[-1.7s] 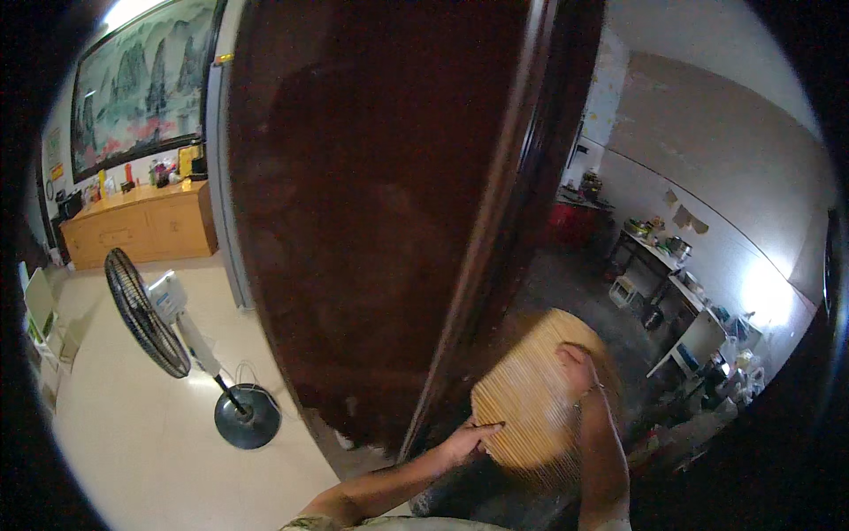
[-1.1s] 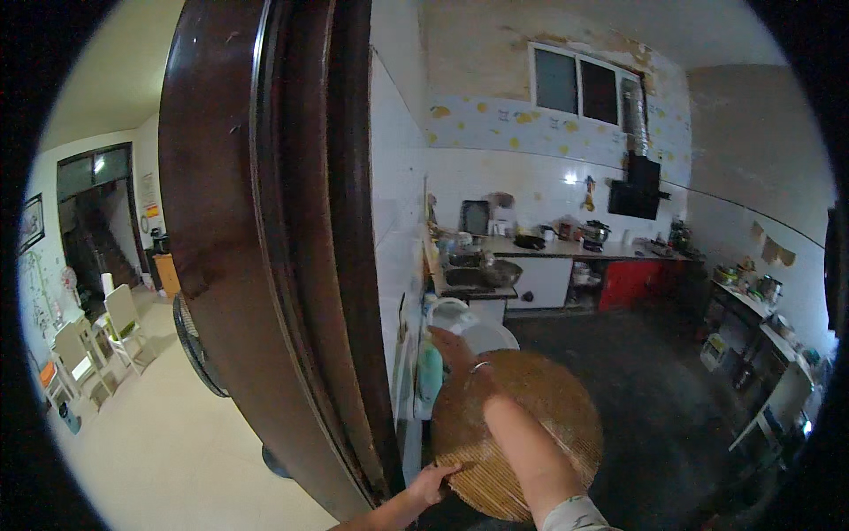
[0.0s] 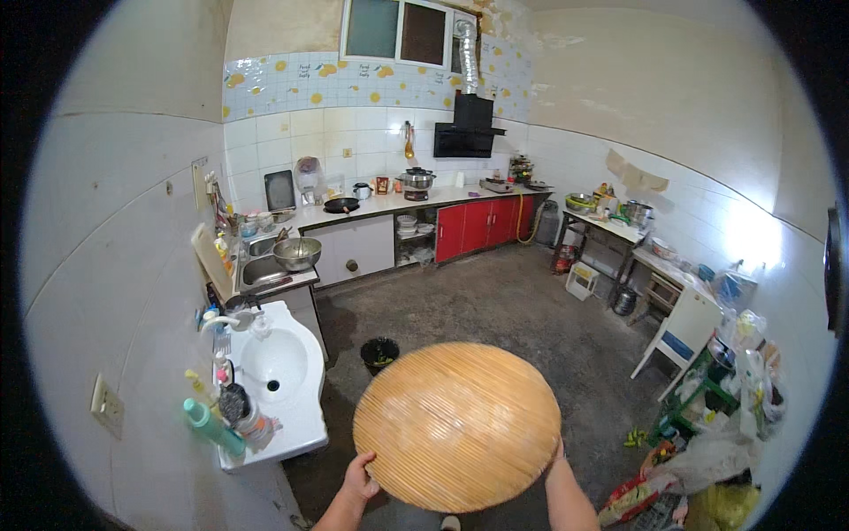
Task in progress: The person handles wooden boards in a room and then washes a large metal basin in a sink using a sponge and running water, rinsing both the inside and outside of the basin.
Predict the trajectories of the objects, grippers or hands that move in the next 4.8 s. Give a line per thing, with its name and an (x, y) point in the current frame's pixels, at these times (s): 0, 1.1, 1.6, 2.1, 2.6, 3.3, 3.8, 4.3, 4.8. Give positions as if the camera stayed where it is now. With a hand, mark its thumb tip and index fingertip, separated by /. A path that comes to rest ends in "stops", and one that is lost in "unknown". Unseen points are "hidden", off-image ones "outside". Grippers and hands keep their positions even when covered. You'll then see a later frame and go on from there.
large round bamboo tray: (456, 425) (383, 333) (382, 297) (393, 288) (443, 285) (517, 237) (536, 235) (550, 233) (578, 235)
smaller round bamboo tray: hidden (455, 317) (415, 293) (424, 290) (503, 272) (577, 240) (561, 250) (573, 235) (582, 236)
left hand: (372, 453)/(383, 445) (364, 346)/(356, 346) (368, 308)/(359, 300) (379, 305)/(371, 301) (425, 292)/(419, 293) (502, 230)/(501, 228) (528, 232)/(526, 228) (535, 230)/(534, 232) (553, 228)/(552, 231)
right hand: (553, 416)/(534, 414) (474, 319)/(475, 321) (425, 304)/(427, 306) (434, 300)/(437, 304) (524, 272)/(523, 276) (584, 252)/(585, 253) (566, 257)/(568, 260) (591, 247)/(592, 253) (601, 251)/(597, 254)

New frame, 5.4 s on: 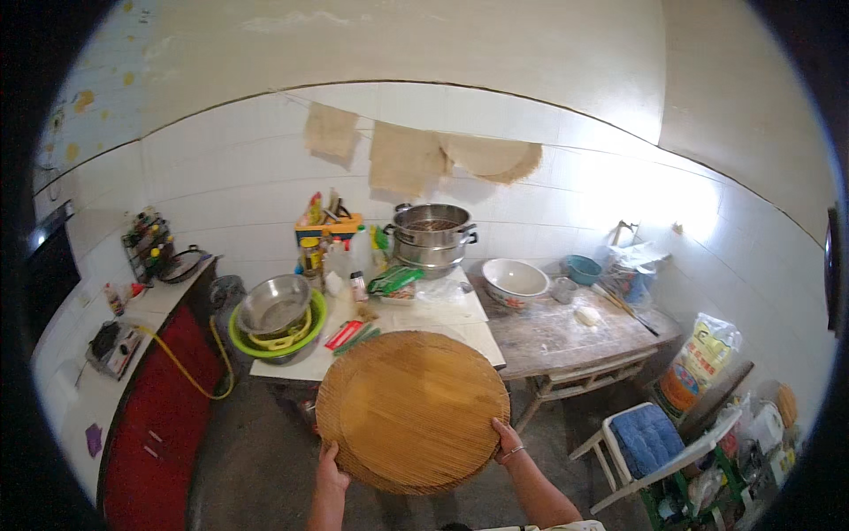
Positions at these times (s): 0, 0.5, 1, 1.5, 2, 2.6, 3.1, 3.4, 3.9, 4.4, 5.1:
large round bamboo tray: (411, 417) (499, 334) (521, 274) (510, 280) (510, 280) hidden hidden hidden hidden hidden hidden
smaller round bamboo tray: (417, 409) (511, 332) (525, 271) (513, 275) (513, 275) hidden hidden hidden hidden hidden hidden
purple cloth: (94, 438) (94, 438) (94, 438) (94, 438) (94, 438) (94, 438) (94, 438) (94, 438) (94, 438) (90, 464) hidden
left hand: (334, 440)/(331, 436) (379, 372)/(386, 370) (410, 342)/(414, 342) (381, 376)/(386, 372) (267, 522)/(268, 496) unknown
right hand: (495, 419)/(487, 418) (554, 370)/(548, 371) (544, 298)/(539, 305) (530, 318)/(524, 324) (291, 483)/(283, 469) outside unknown

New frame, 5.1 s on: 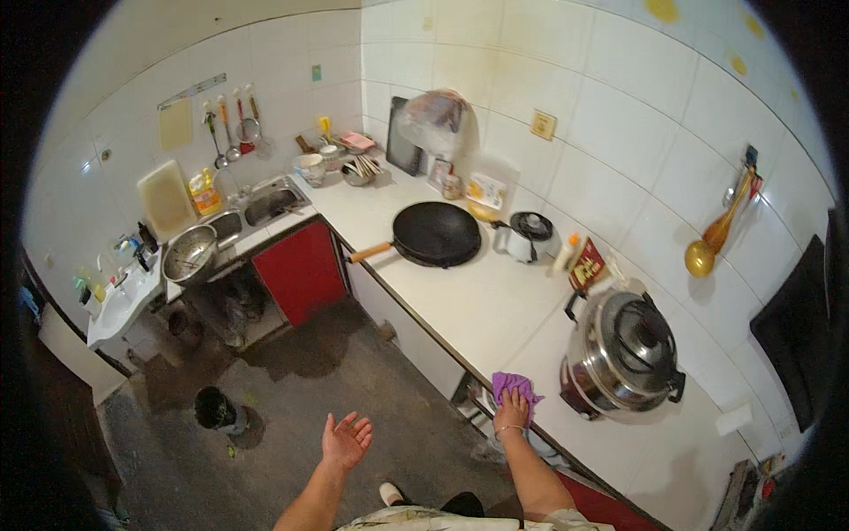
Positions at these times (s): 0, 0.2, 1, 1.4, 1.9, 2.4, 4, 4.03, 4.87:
purple cloth: (515, 392) (471, 350) (356, 241) (348, 225) (329, 215) (302, 196) stops
large metal basin: (190, 254) (190, 254) (190, 254) (190, 254) (190, 254) (188, 248) (216, 241) (216, 242) (210, 225)
round metal sink strainer: hidden hidden hidden hidden (257, 209) (248, 197) (237, 185) stops
left hand: (328, 416)/(355, 416) (303, 391)/(328, 391) (298, 253)/(317, 256) (261, 242)/(279, 243) (221, 263)/(234, 265) (209, 278)/(213, 277) (209, 264)/(201, 279) (209, 265)/(202, 279) (218, 228)/(224, 227)
right hand: (500, 408)/(506, 391) (460, 367)/(466, 350) (373, 248)/(367, 242) (348, 242)/(348, 231) (332, 223)/(328, 217) (250, 193)/(250, 191) (252, 222)/(253, 222) (250, 223)/(252, 223) (221, 223)/(222, 227)

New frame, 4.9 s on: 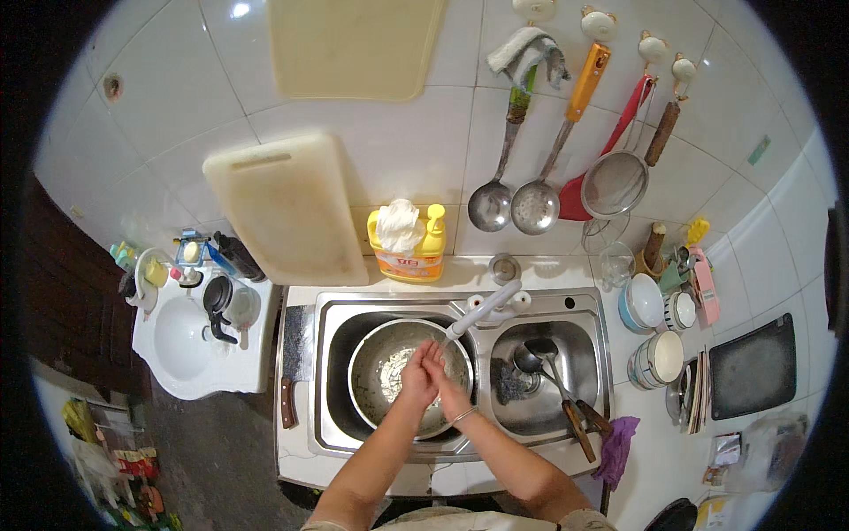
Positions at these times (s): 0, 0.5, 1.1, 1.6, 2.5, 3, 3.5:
steel wool scourer: (504, 380) (504, 380) (499, 376) (477, 360) (414, 312) (424, 267) (421, 280)
left hand: (422, 349)/(435, 344) (435, 347)/(444, 342) (422, 347)/(446, 358) (421, 351)/(428, 354) (415, 331)/(412, 316) (422, 271)/(423, 258) (414, 290)/(413, 276)
right hand: (438, 368)/(434, 354) (460, 356)/(437, 353) (506, 391)/(508, 371) (453, 377)/(461, 350) (483, 310)/(488, 305) (462, 237)/(444, 214) (464, 263)/(443, 240)

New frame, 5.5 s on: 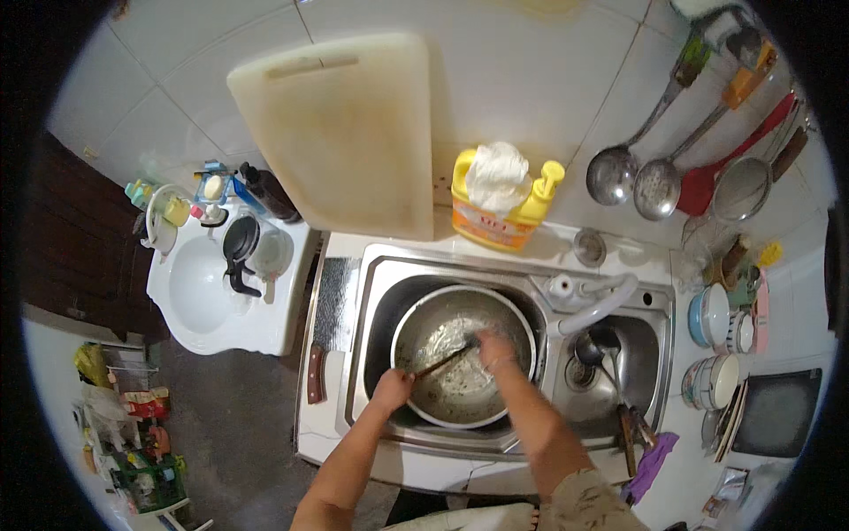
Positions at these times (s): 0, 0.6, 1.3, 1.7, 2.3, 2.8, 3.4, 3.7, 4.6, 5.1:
pair of dark chopsticks: (440, 362) (436, 356) (437, 367) (435, 369) (447, 355) (415, 349) (401, 368) (387, 365) (419, 369) (469, 359)
steel wool scourer: (474, 340) (492, 336) (463, 349) (462, 345) (420, 381) (475, 363) (476, 328) (445, 358) (469, 357) (424, 369)
left hand: (412, 377)/(406, 382) (403, 371)/(399, 376) (407, 369)/(407, 369) (405, 373)/(403, 372) (419, 384)/(415, 386) (395, 383)/(392, 381) (380, 414)/(377, 400) (374, 408)/(371, 394) (401, 391)/(394, 390) (397, 356)/(413, 369)
right hand: (481, 347)/(474, 332) (480, 353)/(492, 329) (472, 357)/(466, 345) (470, 355)/(467, 343) (444, 376)/(434, 363) (469, 372)/(471, 365) (474, 343)/(478, 334) (452, 358)/(454, 351) (465, 367)/(466, 355) (434, 372)/(428, 360)

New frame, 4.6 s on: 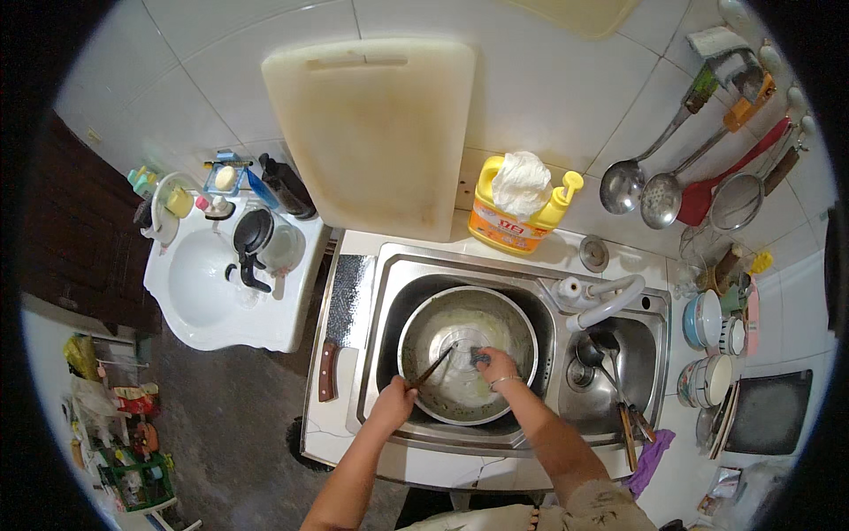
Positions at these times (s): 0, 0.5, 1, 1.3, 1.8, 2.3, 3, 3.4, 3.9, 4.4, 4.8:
pair of dark chopsticks: (434, 366) (480, 358) (482, 358) (475, 363) (466, 391) (379, 361) (402, 335) (394, 334) (402, 336) (408, 338) (410, 337)
steel wool scourer: (479, 357) (436, 367) (447, 366) (437, 375) (485, 362) (394, 357) (425, 387) (413, 349) (433, 337) (455, 299) (468, 351)
left hand: (414, 389)/(406, 388) (410, 355)/(425, 367) (431, 378)/(425, 380) (426, 379)/(418, 384) (447, 397)/(438, 398) (375, 392)/(368, 398) (399, 364)/(397, 364) (399, 373)/(401, 366) (410, 382)/(407, 363) (406, 385)/(397, 363) (406, 381)/(395, 360)
right hand: (475, 367)/(476, 355) (447, 371)/(441, 359) (460, 372)/(456, 360) (451, 374)/(447, 361) (489, 373)/(489, 363) (402, 366)/(398, 356) (431, 398)/(429, 386) (416, 345)/(422, 334) (430, 342)/(440, 325) (456, 316)/(461, 297) (476, 357)/(471, 343)

